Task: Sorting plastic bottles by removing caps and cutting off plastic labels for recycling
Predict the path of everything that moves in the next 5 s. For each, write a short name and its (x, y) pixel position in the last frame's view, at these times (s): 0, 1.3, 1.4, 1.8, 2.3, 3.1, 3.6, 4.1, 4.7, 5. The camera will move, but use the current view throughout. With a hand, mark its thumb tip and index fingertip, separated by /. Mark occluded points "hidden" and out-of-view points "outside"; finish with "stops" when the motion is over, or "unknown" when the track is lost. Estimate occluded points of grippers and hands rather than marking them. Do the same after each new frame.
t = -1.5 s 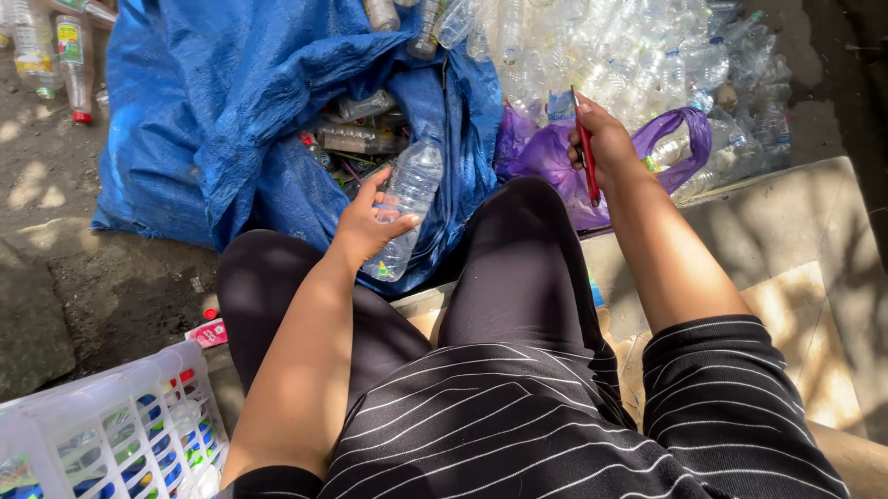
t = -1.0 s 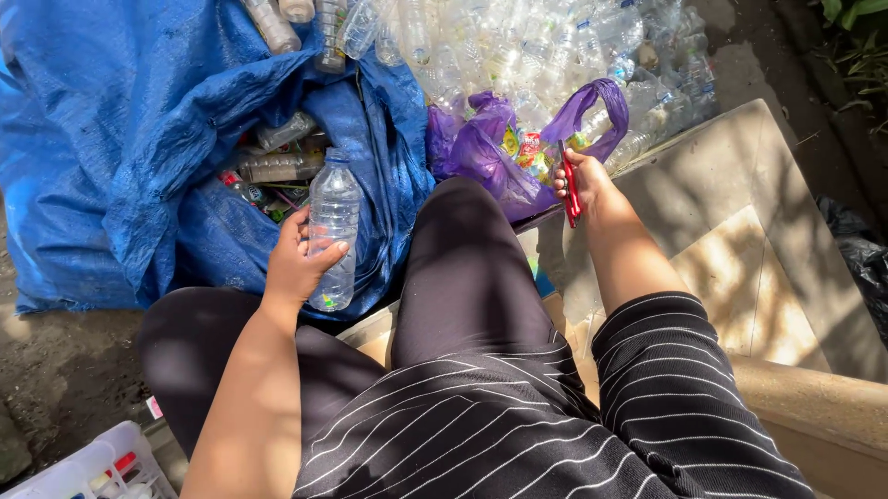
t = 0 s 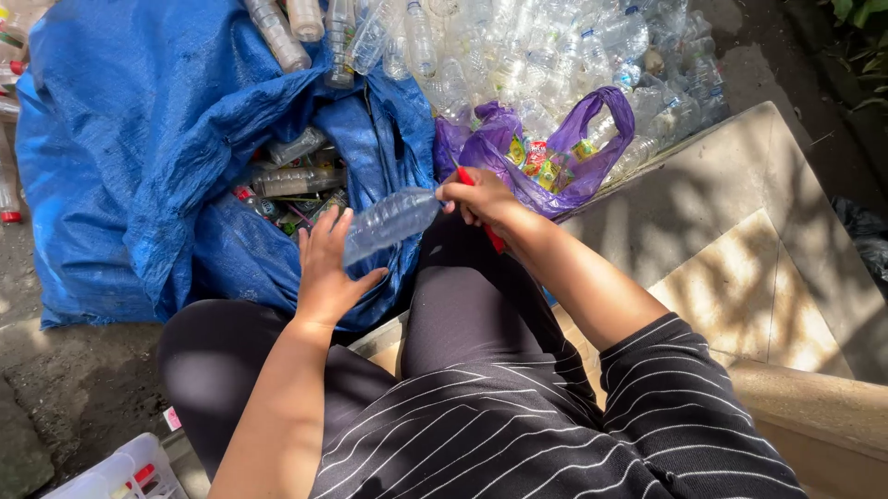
red utility knife: (479, 207) (488, 204) (442, 223) (401, 250) (389, 216) (308, 325) (312, 301) (313, 346) (446, 286) (582, 193)
large unlabelled clear bottle with green neck ring: hidden hidden hidden hidden outside outside outside (1, 402) (339, 185) (603, 83)
left hand: (385, 270)/(349, 212) (362, 270)/(334, 234) (355, 271)/(328, 236) (318, 288)/(289, 257) (240, 391)/(196, 357) outside outside (90, 430)/outside (324, 246)/(255, 227) (303, 251)/(273, 251)
right hand: (444, 191)/(448, 191) (471, 162)/(468, 158) (418, 185)/(414, 179) (364, 219)/(367, 214) (347, 194)/(347, 192) (256, 330)/(238, 314) (264, 296)/(247, 286) (267, 339)/(243, 323) (427, 250)/(408, 240) (614, 144)/(582, 157)

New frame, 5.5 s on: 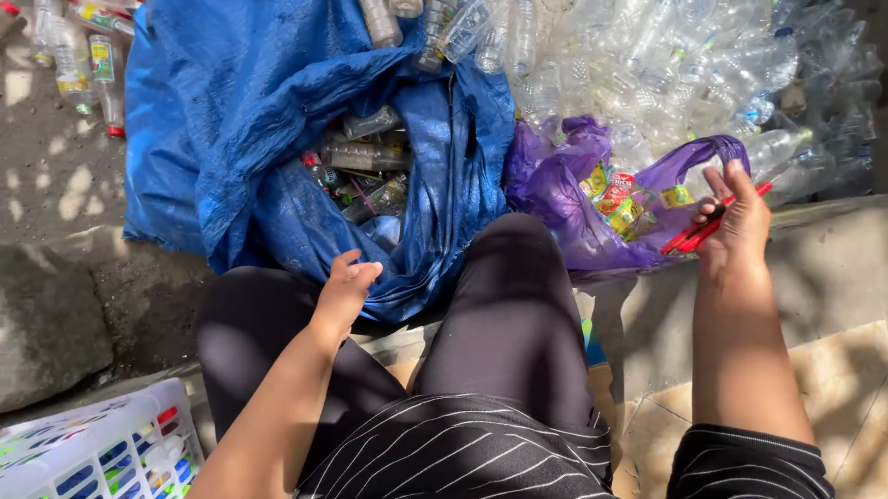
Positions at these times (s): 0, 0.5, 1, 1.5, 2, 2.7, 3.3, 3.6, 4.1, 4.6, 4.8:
red utility knife: (713, 222) (460, 195) (436, 223) (434, 218) (435, 219) (451, 205) (466, 184) (446, 184) (431, 186) outside outside
clear Rizki oil bottle: hidden (371, 210) (371, 210) (371, 210) (363, 211) (355, 180) (317, 243) (301, 265) (292, 254) (321, 182) (289, 206)
green bottle cap: hidden hidden hidden hidden hidden (416, 116) (423, 171) (393, 176) (365, 172) hidden hidden
yellow Rizki label: hidden hidden hidden hidden hidden (384, 157) (369, 200) (348, 214) (357, 170) (345, 126) (309, 142)
left hand: (375, 267)/(357, 253) (376, 247)/(365, 243) (392, 234)/(374, 225) (400, 241)/(382, 226) (412, 246)/(390, 228) (310, 220)/(305, 234) (277, 259)/(258, 249) (251, 254)/(286, 261) (273, 241)/(323, 241) (302, 217)/(324, 224) (291, 232)/(303, 234)
right hand: (737, 164)/(730, 168) (444, 156)/(448, 154) (413, 198)/(426, 196) (411, 191)/(423, 191) (416, 190)/(429, 190) (439, 162)/(441, 167) (428, 155)/(439, 163) (395, 187)/(399, 163) (378, 201)/(364, 159) outside outside

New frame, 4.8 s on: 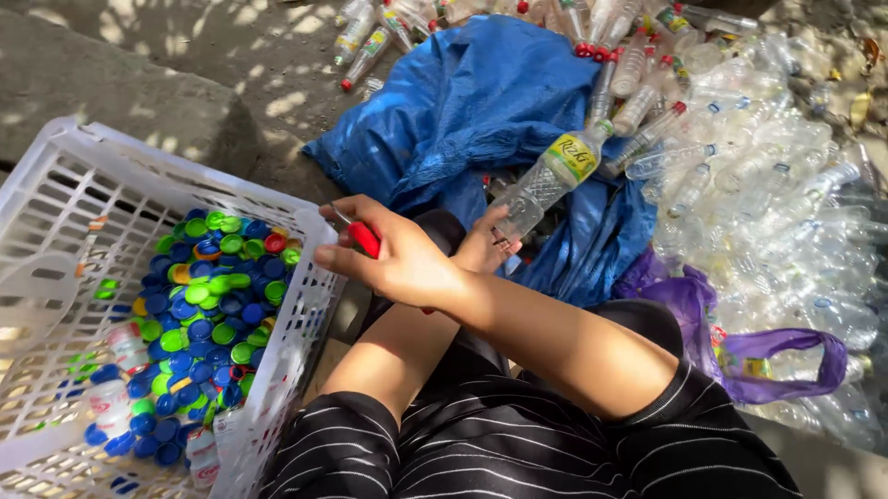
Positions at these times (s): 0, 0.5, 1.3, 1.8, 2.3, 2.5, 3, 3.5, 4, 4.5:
red utility knife: (369, 243) (586, 262) (572, 273) (571, 272) (572, 274) (570, 279) (562, 287) (561, 281) (576, 276) (592, 277)
clear Rizki oil bottle: (549, 180) (590, 185) (539, 222) (545, 230) (543, 230) (543, 229) (538, 224) (535, 229) (542, 232) (537, 216)
yellow Rizki label: (570, 157) (612, 159) (548, 206) (551, 218) (549, 219) (548, 217) (544, 210) (544, 206) (557, 209) (554, 189)
left hand: (510, 201)/(495, 213) (549, 228)/(535, 222) (542, 241)/(531, 214) (546, 251)/(536, 216) (545, 248)/(533, 214) (544, 246)/(531, 213) (539, 236)/(525, 207) (541, 234)/(523, 218) (540, 239)/(527, 221) (533, 222)/(525, 208)
right hand: (330, 252)/(330, 212) (573, 229)/(583, 228) (588, 235)/(572, 228) (587, 233)/(580, 221) (587, 234)/(579, 221) (583, 235)/(579, 219) (571, 244)/(568, 229) (553, 250)/(567, 228) (583, 242)/(586, 221) (610, 239)/(612, 222)

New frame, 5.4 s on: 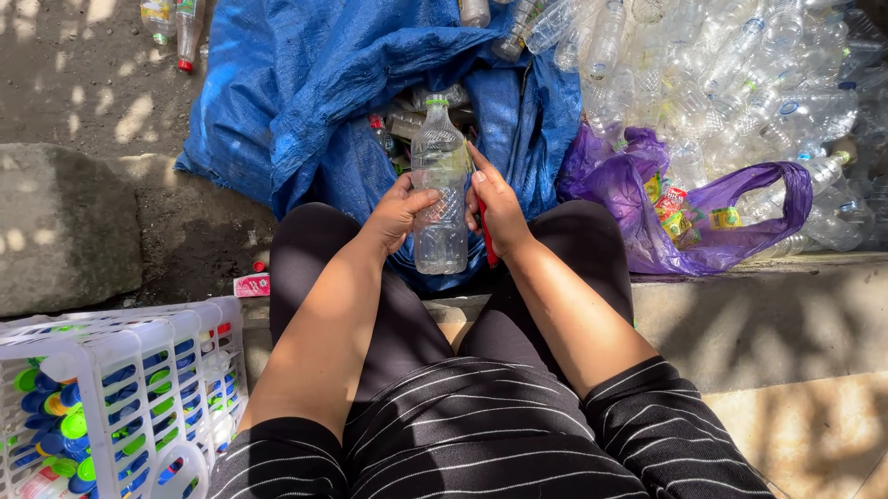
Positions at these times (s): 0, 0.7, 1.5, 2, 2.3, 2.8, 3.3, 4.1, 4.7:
red utility knife: (484, 219) (641, 193) (718, 265) (728, 256) (691, 219) (499, 242) (754, 245) (708, 204) (491, 196)
clear Rizki oil bottle: (440, 187) (421, 179) (427, 180) (430, 179) (438, 180) (435, 172) (811, 155) hidden hidden
yellow Rizki label: (447, 155) (608, 126) (688, 216) (657, 227) stops
left hand: (435, 192)/(426, 178) (417, 185)/(415, 168) (420, 184)/(419, 166) (423, 183)/(422, 166) (434, 188)/(428, 168) (442, 180)/(429, 162) (404, 162)/(421, 168) (422, 199)/(415, 198) (421, 219)/(418, 210)
right hand: (478, 172)/(473, 143) (680, 156)/(688, 138) (729, 219)/(716, 235) (717, 224)/(725, 221) (680, 194)/(691, 186) (457, 244)/(476, 221) (780, 196)/(765, 209) (705, 162)/(708, 161) (470, 172)/(481, 170)

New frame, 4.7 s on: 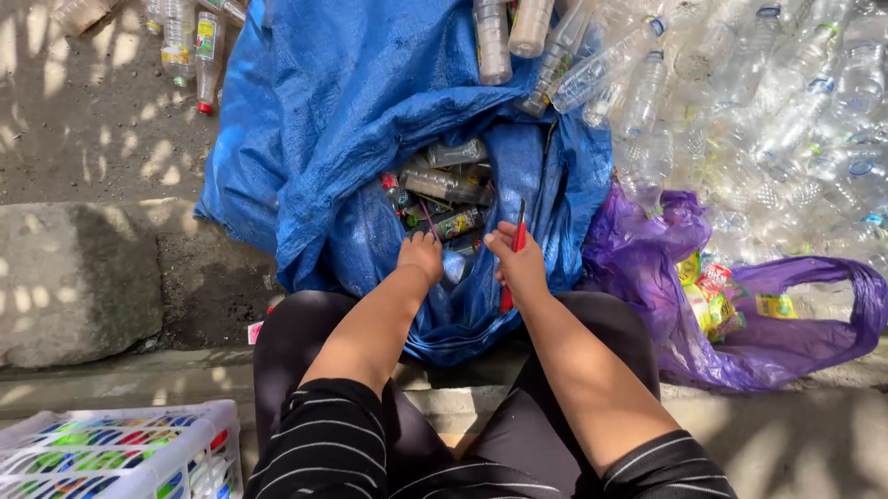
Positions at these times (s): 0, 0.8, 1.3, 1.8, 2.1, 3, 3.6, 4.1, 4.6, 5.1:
red utility knife: (513, 261) (497, 245) (500, 254) (515, 259) (525, 254) (519, 338) (493, 300) (480, 318) (473, 318) (471, 320)
small cola bottle with red label: (397, 194) (397, 194) (391, 187) (427, 223) (485, 290) (417, 379) (381, 296) (403, 282) (411, 291) (409, 292)
left hand: (439, 261)/(436, 248) (393, 223)/(375, 230) (400, 224)/(383, 236) (437, 249)/(417, 252) (439, 282)/(419, 274) (355, 226)/(358, 234) (431, 255)/(415, 231) (444, 260)/(421, 228) (450, 269)/(430, 233) (451, 268)/(429, 233)
right hand: (490, 236)/(504, 227) (474, 226)/(483, 225) (478, 232)/(486, 232) (498, 228)/(507, 230) (506, 224)/(514, 230) (483, 327)/(483, 290) (466, 286)/(474, 256) (478, 280)/(466, 253) (471, 282)/(462, 247) (468, 282)/(460, 245)

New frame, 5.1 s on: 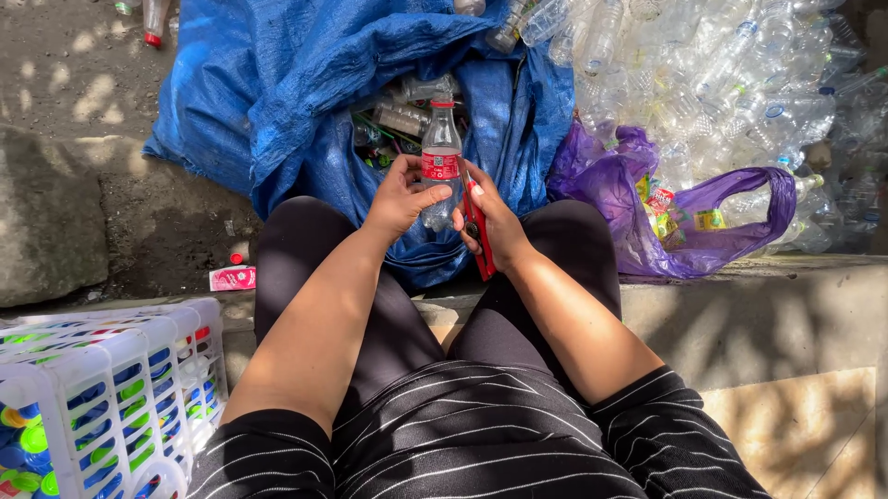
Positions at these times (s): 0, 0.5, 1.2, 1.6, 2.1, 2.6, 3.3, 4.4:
red utility knife: (475, 226) (473, 233) (471, 226) (473, 222) (481, 223) (481, 222) (492, 236) (490, 232)
small cola bottle with red label: (440, 165) (432, 159) (433, 154) (437, 160) (440, 160) (440, 158) (439, 198) (440, 244)
left hand: (450, 189)/(428, 161) (443, 180)/(421, 158) (439, 171)/(421, 164) (441, 176)/(426, 168) (442, 179)/(431, 163) (441, 179)/(428, 160) (436, 202)/(429, 193) (429, 252)/(438, 233)
right hand: (476, 185)/(463, 160) (469, 194)/(459, 167) (461, 201)/(463, 168) (463, 196)/(463, 163) (478, 189)/(472, 157) (479, 186)/(473, 157) (476, 210)/(473, 164) (491, 245)/(457, 231)

